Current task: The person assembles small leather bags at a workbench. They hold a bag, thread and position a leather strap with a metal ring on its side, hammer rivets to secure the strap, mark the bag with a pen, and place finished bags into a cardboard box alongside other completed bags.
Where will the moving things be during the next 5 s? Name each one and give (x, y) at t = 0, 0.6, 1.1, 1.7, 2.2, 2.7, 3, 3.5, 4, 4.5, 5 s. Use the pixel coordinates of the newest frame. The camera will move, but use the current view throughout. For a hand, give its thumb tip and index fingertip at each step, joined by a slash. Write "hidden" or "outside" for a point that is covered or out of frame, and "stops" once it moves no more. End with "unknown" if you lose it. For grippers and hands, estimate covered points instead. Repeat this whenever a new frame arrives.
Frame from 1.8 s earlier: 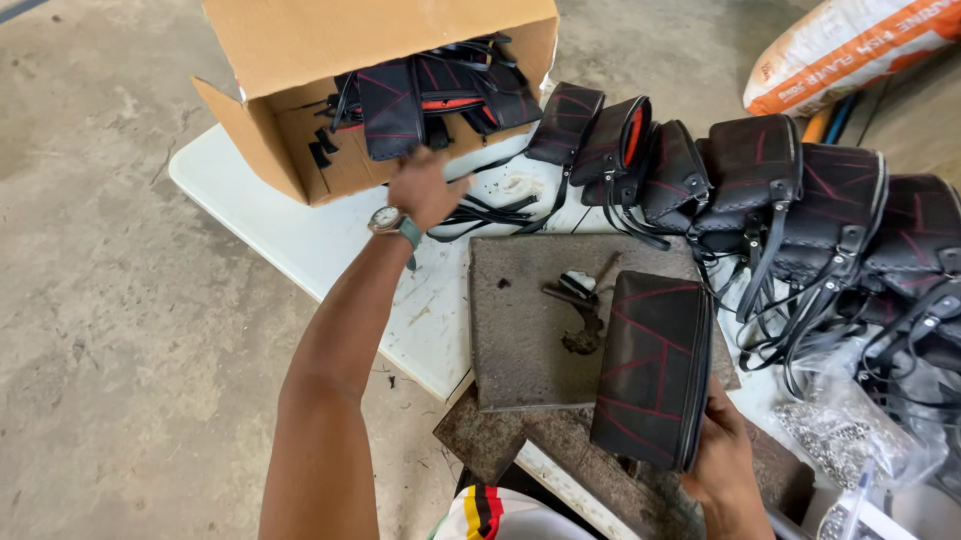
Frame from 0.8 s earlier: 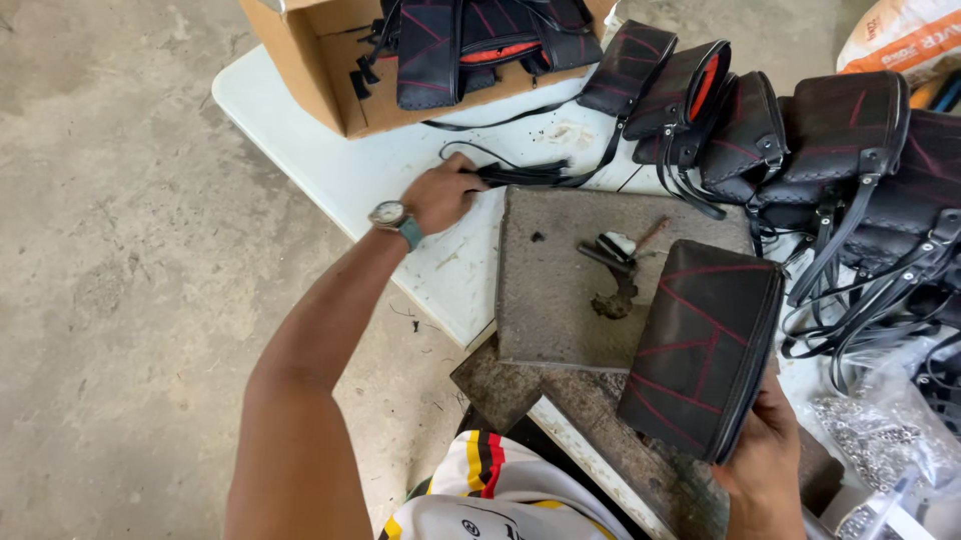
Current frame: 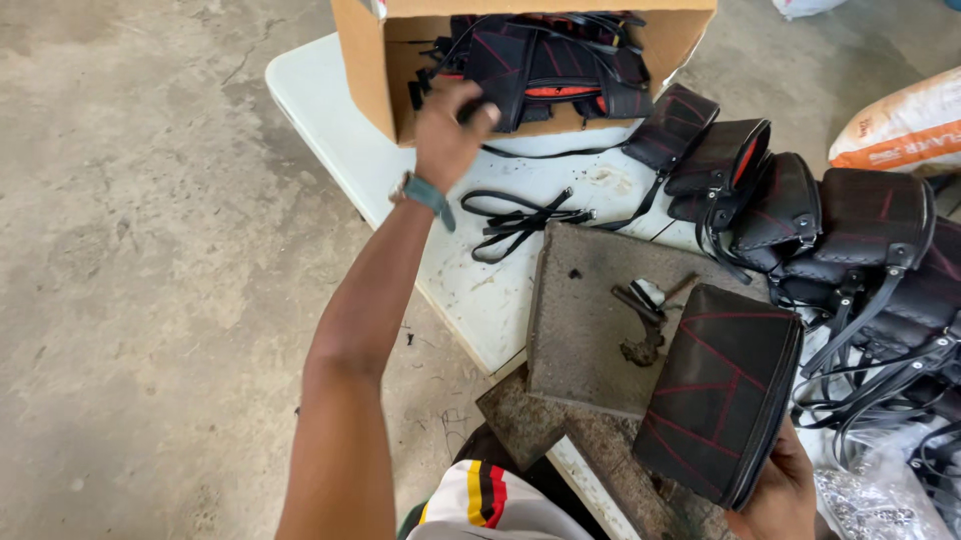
black zip pouch with red stitching: (719, 393) (711, 397) (708, 381) (701, 390) (732, 416) (759, 460) (748, 455) (820, 498) outside (841, 538) outside
flat black pouch with red stitching: (499, 72) (490, 83) (513, 75) (515, 102) stops
black leather wrist strap: (503, 210) (503, 210) (503, 210) (503, 210) (503, 210) (513, 186) (486, 216) (469, 223) (475, 209) (460, 185) (454, 192)
black leather wrist strap: (520, 229) (520, 229) (520, 229) (520, 229) (520, 229) (522, 184) (482, 248) stops
black leather wrist strap: (533, 222) (533, 222) (533, 222) (533, 222) (533, 222) (527, 186) (494, 218) (508, 179) (529, 293) stops
left hand: (503, 101)/(486, 81) (564, 66)/(566, 62) (524, 73)/(474, 48) outside (490, 104)/(469, 72) (508, 195)/(503, 185) (502, 198)/(496, 194) (494, 166)/(497, 170) (450, 205)/(441, 206) (437, 178)/(427, 164) (491, 287)/(472, 275)
right hand: (734, 440)/(744, 387) (734, 436)/(752, 390) (735, 422)/(742, 381) (730, 414)/(739, 372) (751, 462)/(763, 413) (765, 519)/(776, 479) (753, 510)/(767, 469) outside outside outside outside

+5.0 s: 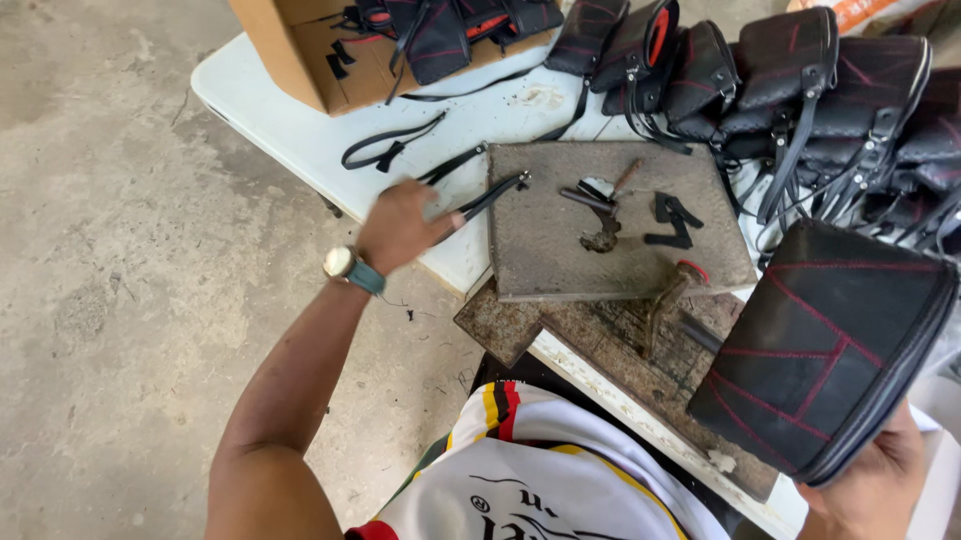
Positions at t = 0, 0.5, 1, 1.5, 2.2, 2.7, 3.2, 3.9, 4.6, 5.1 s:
black zip pouch with red stitching: (826, 349) (857, 378) (831, 373) (690, 369) (650, 324) (696, 326) (713, 312) (714, 282) (714, 287) (720, 277)
black leather wrist strap: (483, 201) (432, 188) (426, 191) stops
clear ballpoint pen: (857, 408) (857, 408) (857, 408) (857, 408) (857, 408) (831, 420) outside (851, 324) (773, 269) (770, 260)
small black leather tab: hidden hidden hidden hidden hidden hidden (902, 407) (756, 356) (739, 332) (726, 324)
left hand: (453, 225)/(434, 220) (385, 162)/(382, 162) (394, 191)/(383, 161) (697, 357)/(699, 257) (643, 370)/(624, 349) (657, 376)/(665, 361) (675, 357)/(686, 345) (696, 270)/(692, 292) (714, 277)/(701, 293) (716, 308)/(716, 306)
right hand: (816, 415)/(832, 390) (844, 448)/(858, 428) (851, 432)/(843, 408) (709, 406)/(718, 364) (869, 423)/(909, 396) (897, 465)/(872, 433) (900, 428)/(900, 420) (800, 350)/(818, 319) (769, 314)/(768, 290) (771, 306)/(775, 282)

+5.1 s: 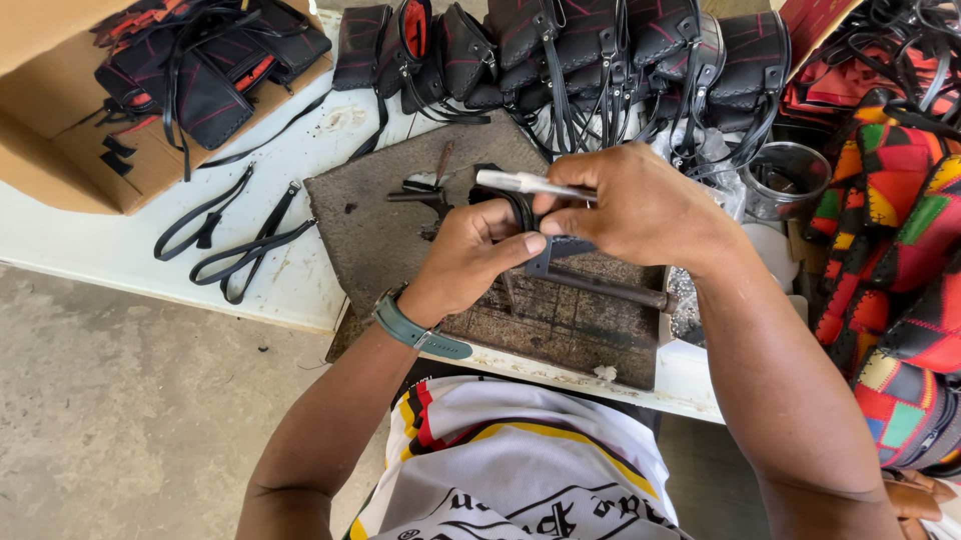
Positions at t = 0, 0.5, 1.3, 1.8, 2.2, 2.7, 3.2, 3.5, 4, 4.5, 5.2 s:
black zip pouch with red stitching: (518, 214) (537, 207) (538, 216) (518, 200) (511, 216) (531, 222) (540, 222) (551, 222) (540, 231) (537, 238) (547, 229)
clear ballpoint pen: (538, 185) (650, 221) (653, 234) (706, 298) (673, 303) (711, 315) (713, 307) (722, 294) (703, 273) (701, 355) (701, 351)
small black leather tab: (541, 252) (534, 226) (538, 233) (533, 242) (552, 251) (586, 246) (610, 251) (630, 253) (621, 255) (576, 245) (597, 240)
left hand: (534, 243)/(536, 240) (534, 227)/(543, 203) (540, 230)/(544, 218) (536, 241)/(539, 225) (552, 260)/(548, 249) (583, 261)/(570, 254) (607, 270)/(600, 246) (621, 273)/(608, 256) (615, 275)/(604, 253) (576, 252)/(560, 242) (598, 249)/(579, 236)
right hand: (555, 222)/(553, 201) (597, 250)/(596, 264) (601, 256)/(582, 263) (619, 284)/(629, 275) (581, 266)/(600, 264) (609, 261)/(638, 264) (644, 274)/(669, 279) (655, 268)/(667, 270) (654, 263)/(661, 259) (598, 311)/(614, 308) (605, 291)/(623, 294)

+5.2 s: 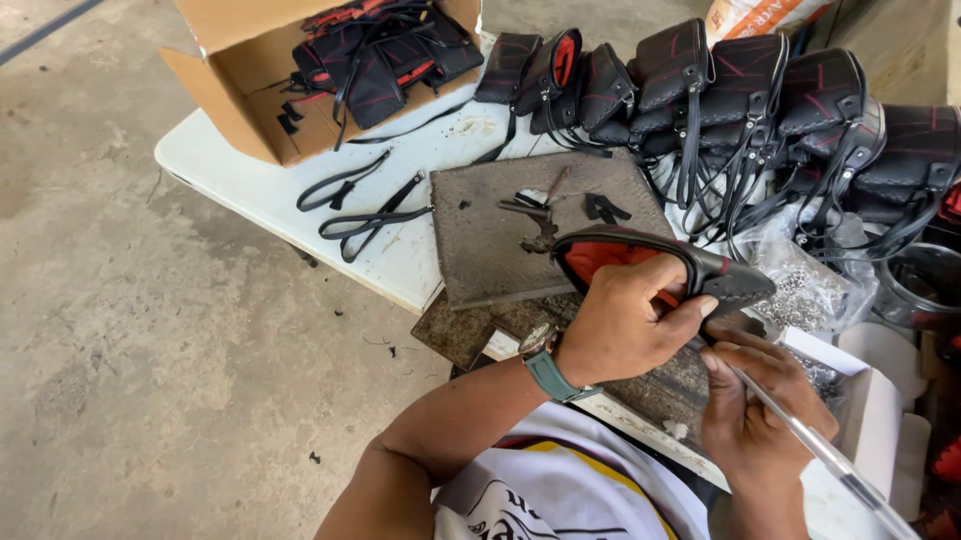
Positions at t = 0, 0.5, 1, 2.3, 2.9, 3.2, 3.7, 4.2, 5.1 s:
black zip pouch with red stitching: (664, 270) (666, 273) (667, 286) (668, 287) (674, 286) (671, 290) (665, 287) (664, 295) (632, 289)
clear ballpoint pen: (808, 438) (848, 421) (834, 451) (825, 459) (818, 446) (792, 454) (801, 440) (796, 385) (827, 349)
small black leather tab: (715, 294) (712, 309) (709, 325) (695, 312) (697, 312) (699, 319) (711, 311) (692, 324) (689, 324)
left hand: (714, 303)/(696, 285) (700, 304)/(695, 288) (707, 336)/(697, 320) (696, 314)/(682, 305) (697, 314)/(688, 303) (698, 323)/(688, 314) (708, 314)/(695, 297) (690, 333)/(683, 323) (663, 312)/(648, 322)
right hand: (707, 347)/(726, 356) (722, 345)/(745, 352) (725, 347)/(744, 354) (711, 370)/(721, 374) (704, 371)/(724, 375) (696, 375)/(718, 374) (706, 363)/(722, 364) (685, 354)/(708, 354) (698, 355)/(721, 349)

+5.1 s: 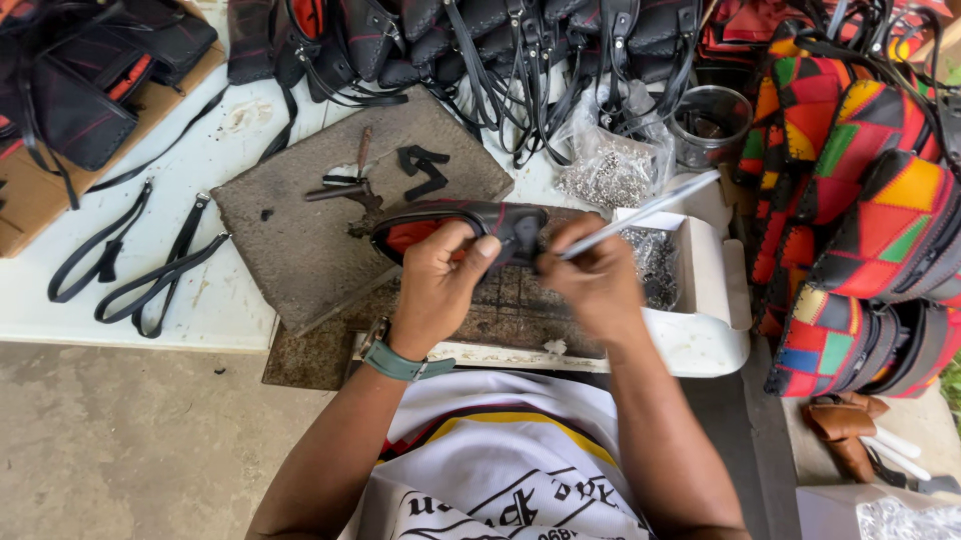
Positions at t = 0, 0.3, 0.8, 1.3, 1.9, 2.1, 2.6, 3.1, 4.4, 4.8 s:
black zip pouch with red stitching: (458, 231) (439, 224) (430, 226) (425, 379) (431, 380) (436, 399) (388, 408) (383, 413) (389, 425) (389, 431)
clear ballpoint pen: (637, 216) (733, 204) (694, 210) (647, 227) stops
gray square work slab: (353, 202) (353, 202) (353, 202) (353, 202) (353, 202) (360, 200) (346, 233) (335, 250) stops
thin metal hole punch: (363, 150) (363, 150) (363, 150) (363, 150) (363, 150) (363, 150) (363, 150) (363, 150) (360, 187) (322, 171)
left hand: (493, 243)/(488, 256) (426, 222)/(413, 254) (401, 224)/(404, 248) (410, 317)/(437, 323) (272, 243)/(260, 273) (263, 224)/(252, 256) (281, 292)/(277, 303) (276, 331)/(245, 362) (347, 198)/(348, 188) (307, 184)/(299, 160)
right hand: (546, 265)/(561, 252) (676, 264)/(680, 253) (672, 272)/(680, 247) (492, 459)/(459, 407) (507, 411)/(480, 384) (492, 431)/(491, 383) (436, 436)/(434, 400) (424, 451)/(422, 416) (438, 467)/(436, 428) (444, 464)/(437, 440)

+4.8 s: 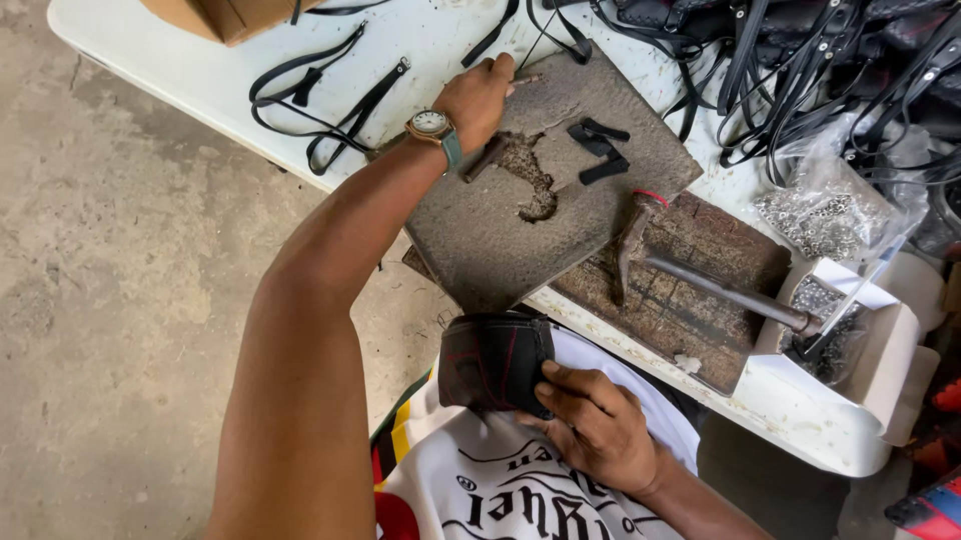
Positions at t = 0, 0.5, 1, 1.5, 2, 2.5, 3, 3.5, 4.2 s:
black zip pouch with red stitching: (495, 363) (485, 332) (480, 322) (479, 323) (483, 325) (491, 323) (487, 315) (483, 314) (486, 327)
thin metal hole punch: (520, 83) (508, 77) (459, 211) (454, 261) (461, 271) (486, 299) (501, 308) (497, 311) (478, 304)
metal hammer with red-rimmed head: (703, 280) (703, 280) (703, 280) (703, 280) (703, 280) (688, 250) (658, 248) (680, 261) (691, 259)
left hand: (500, 90)/(504, 62) (488, 83)/(496, 48) (476, 204)/(462, 195) (475, 265)/(467, 256) (484, 292)/(471, 276) (482, 309)/(479, 296) (478, 298)/(486, 278) (480, 302)/(477, 289) (481, 310)/(476, 298)
right hand: (532, 417)/(541, 394) (513, 383)/(508, 358) (505, 380)/(494, 346) (496, 374)/(489, 339) (500, 383)/(496, 344) (691, 268)/(708, 246) (674, 280)/(676, 259) (685, 279)/(686, 242) (701, 286)/(707, 248)

